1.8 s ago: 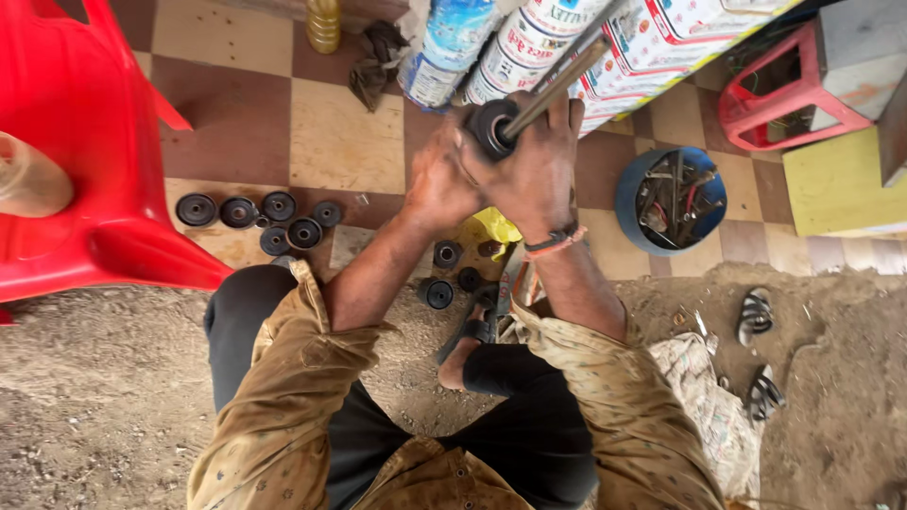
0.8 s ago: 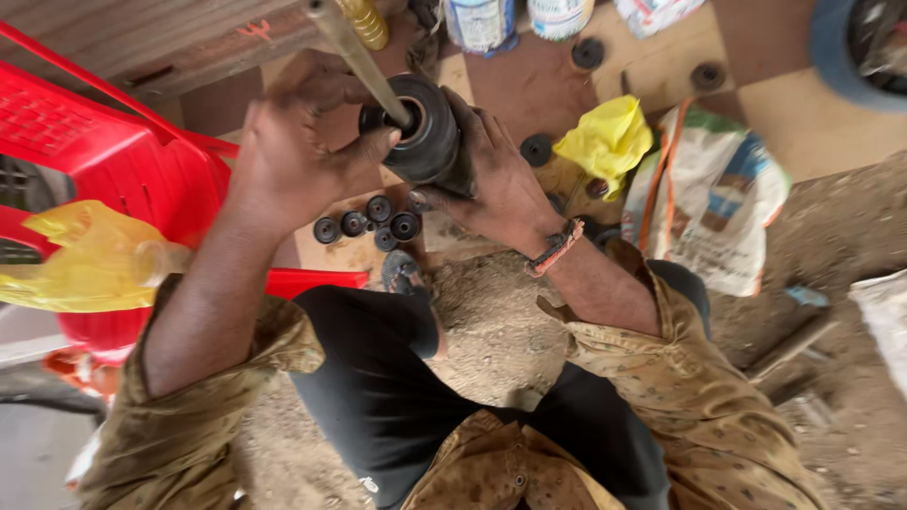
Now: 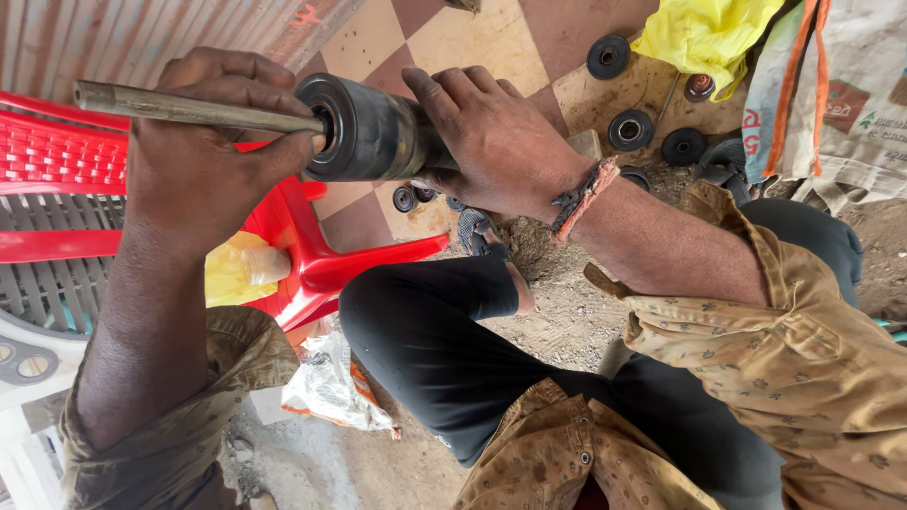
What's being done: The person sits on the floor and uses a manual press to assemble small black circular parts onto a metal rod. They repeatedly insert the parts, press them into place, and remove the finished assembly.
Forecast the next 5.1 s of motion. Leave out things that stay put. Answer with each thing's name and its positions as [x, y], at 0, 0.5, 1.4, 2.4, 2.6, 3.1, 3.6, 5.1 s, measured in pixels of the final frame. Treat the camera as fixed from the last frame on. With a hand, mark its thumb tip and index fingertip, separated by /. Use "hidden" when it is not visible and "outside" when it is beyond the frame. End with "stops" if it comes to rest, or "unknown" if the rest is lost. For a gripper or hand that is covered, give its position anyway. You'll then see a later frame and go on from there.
black shock absorber cylinder with metal rod: [414, 139] [413, 131] [406, 87] [301, 34] [307, 52] [286, 48] [269, 23] [363, 156]
black round bushing with silver face and metal ring: [330, 127] [321, 119] [277, 64] [303, 31] [293, 44] [284, 37] [238, 41] outside
plain black round bushing: [371, 135] [365, 127] [327, 77] [324, 95] [317, 102] [315, 95] hidden [314, 18]
left hand: [312, 139]/[294, 114] [304, 129]/[285, 108] [320, 155]/[191, 29] [385, 74]/[275, 18] [373, 93]/[267, 39] [353, 88]/[253, 40] [332, 60]/[255, 29] [374, 43]/outside
right hand: [424, 187]/[414, 64] [430, 179]/[417, 61] [517, 122]/[514, 85] [337, 113]/outside [355, 126]/outside [300, 140]/outside [230, 94]/outside [298, 30]/outside

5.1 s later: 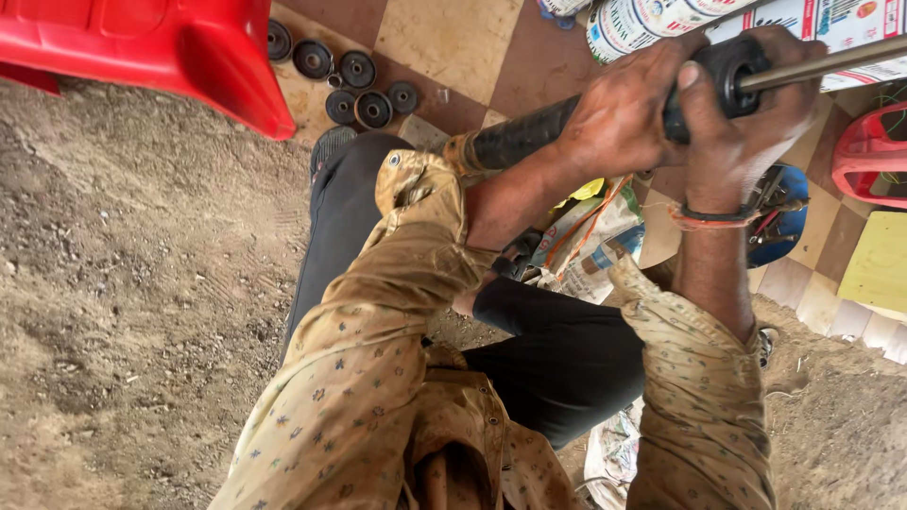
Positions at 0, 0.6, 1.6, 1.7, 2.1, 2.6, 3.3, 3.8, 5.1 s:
black shock absorber cylinder with metal rod: [546, 130] [560, 135] [511, 163] [513, 164] [552, 152] [559, 164] [568, 175] [571, 176] [566, 169]
black round bushing with silver face and metal ring: [734, 76] [741, 80] [744, 106] [744, 109] [746, 121] [718, 170] [725, 199] [737, 199] [722, 189]
plain black round bushing: [694, 96] [692, 98] [694, 121] [694, 123] [694, 132] [696, 177] [702, 200] [704, 198] [695, 189]
left hand: [687, 144]/[695, 36] [698, 141]/[687, 31] [636, 171]/[624, 133] [641, 173]/[637, 134] [706, 164]/[710, 63] [708, 219]/[712, 112] [707, 239]/[725, 141] [707, 248]/[724, 132] [700, 237]/[716, 129]
right hand: [683, 83]/[736, 56] [723, 42]/[840, 24] [634, 133]/[696, 132] unknown

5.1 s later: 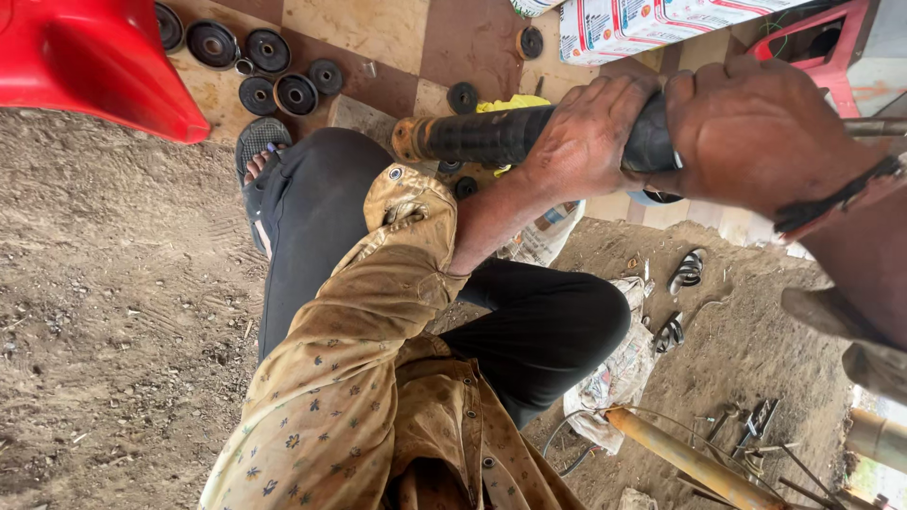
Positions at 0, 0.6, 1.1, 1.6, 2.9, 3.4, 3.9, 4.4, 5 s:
black shock absorber cylinder with metal rod: [513, 135] [516, 136] [511, 134] [510, 130] [494, 122] [480, 124] [583, 92] [546, 115] [546, 115]
black round bushing with silver face and metal ring: [666, 136] [666, 141] [661, 137] [698, 122] outside outside [794, 241] [718, 274] [658, 325]
plain black round bushing: [639, 139] [640, 141] [635, 140] [664, 124] [896, 42] outside [755, 232] [685, 263] [647, 313]
left hand: [647, 185]/[653, 78] [650, 183]/[654, 79] [640, 179]/[644, 84] [646, 168]/[647, 65] [640, 148]/[628, 39] [630, 136]/[621, 17] [623, 138]/[629, 21] [674, 250]/[667, 194] [652, 321]/[642, 298]
right hand: [649, 188]/[705, 102] [660, 181]/[694, 97] [666, 177]/[688, 90] [704, 169]/[729, 72] [849, 151]/outside [829, 230]/outside [754, 291]/[805, 193] [670, 316]/[734, 226] [670, 334]/[655, 309]

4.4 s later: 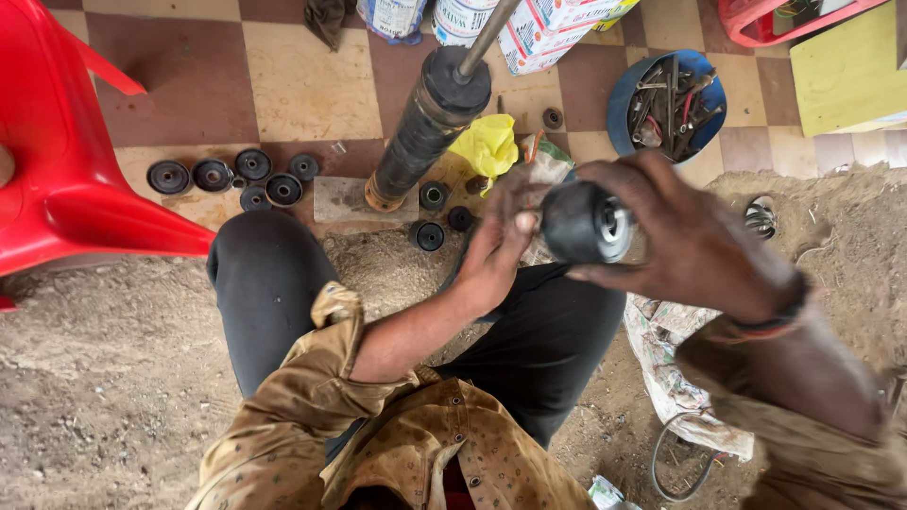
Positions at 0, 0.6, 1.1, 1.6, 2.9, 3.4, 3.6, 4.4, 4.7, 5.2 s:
black round bushing with silver face and metal ring: [604, 222] [622, 296] [625, 303] [623, 315] [618, 311] [605, 308] [611, 307] [612, 299] [619, 297] [618, 292]
plain black round bushing: [564, 222] [606, 287] [610, 294] [609, 315] [597, 301] [594, 299] [599, 301] [596, 295] [604, 293] [605, 288]
left hand: [528, 213]/[531, 163] [606, 292]/[603, 272] [618, 301]/[614, 279] [619, 324]/[619, 287] [608, 299]/[602, 281] [593, 297]/[598, 290] [599, 298]/[603, 288] [604, 300]/[605, 279] [615, 305]/[612, 273] [615, 296]/[614, 271]
right hand: [581, 281]/[591, 169] [630, 301]/[619, 279] [641, 307]/[621, 285] [641, 312]/[632, 287] [625, 313]/[618, 288] [609, 321]/[601, 292] [620, 316]/[607, 289] [620, 307]/[606, 280] [634, 298]/[610, 272] [640, 298]/[612, 268]

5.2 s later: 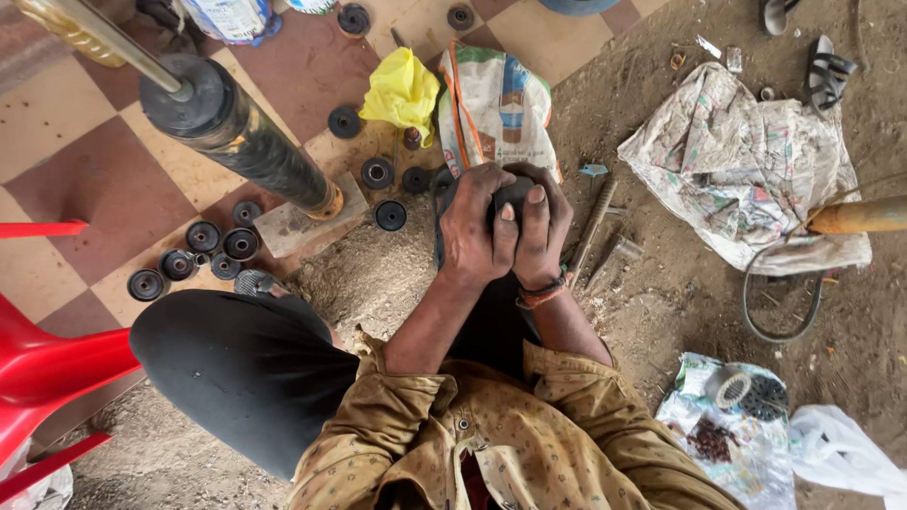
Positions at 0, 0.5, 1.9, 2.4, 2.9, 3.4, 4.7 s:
black round bushing with silver face and metal ring: [520, 195] [511, 237] [515, 226] [509, 229] [513, 229] [522, 226] [564, 204]
plain black round bushing: [503, 198] [495, 224] [493, 225] [491, 226] [492, 223] [474, 239] [300, 200]
left hand: [511, 205]/[504, 175] [479, 196]/[490, 180] [501, 243]/[493, 200] [475, 219]/[494, 208] [480, 222]/[495, 204] [427, 205]/[485, 199] [271, 239]/[255, 155]
right hand: [540, 192]/[513, 168] [515, 241]/[513, 185] [531, 226]/[522, 194] [503, 235]/[502, 205] [522, 234]/[509, 200] [563, 196]/[517, 176] [606, 178]/[551, 172]

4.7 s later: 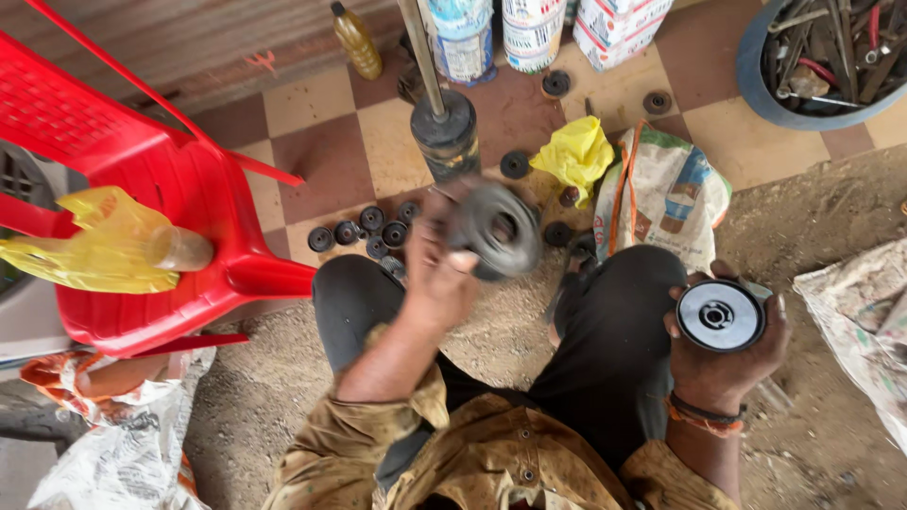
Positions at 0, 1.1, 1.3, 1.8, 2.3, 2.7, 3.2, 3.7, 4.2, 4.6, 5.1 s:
black shock absorber cylinder with metal rod: [449, 146] [449, 146] [449, 146] [449, 146] [449, 146] [449, 146] [449, 146] [427, 152] [436, 147] [440, 152] [440, 158]
black round bushing with silver face and metal ring: [720, 316] [720, 314] [720, 316] [721, 319] [722, 318] [636, 309] [482, 266] [335, 215] [362, 214] [384, 218] [388, 224]
plain black round bushing: [496, 231] [413, 18] [431, 77] [439, 112] [438, 116] [440, 116] [440, 116] [427, 99] [436, 93] [444, 107] [439, 110]
left hand: [468, 252]/[475, 187] [451, 71]/outside [459, 108]/[363, 16] [462, 148]/[384, 65] [465, 155]/[386, 67] [510, 267]/[502, 221] [451, 238]/[480, 230] [293, 203]/[312, 181] [316, 201]/[346, 183] [342, 197]/[373, 184] [349, 202]/[377, 192]
right hand: [781, 306]/[716, 279] [782, 307]/[717, 277] [782, 307]/[717, 278] [784, 311]/[718, 280] [783, 312]/[717, 280] [703, 290]/[632, 268] [495, 279]/[511, 213] [394, 174]/[369, 78] [413, 162]/[391, 88] [427, 153]/[402, 82] [431, 166]/[400, 91]

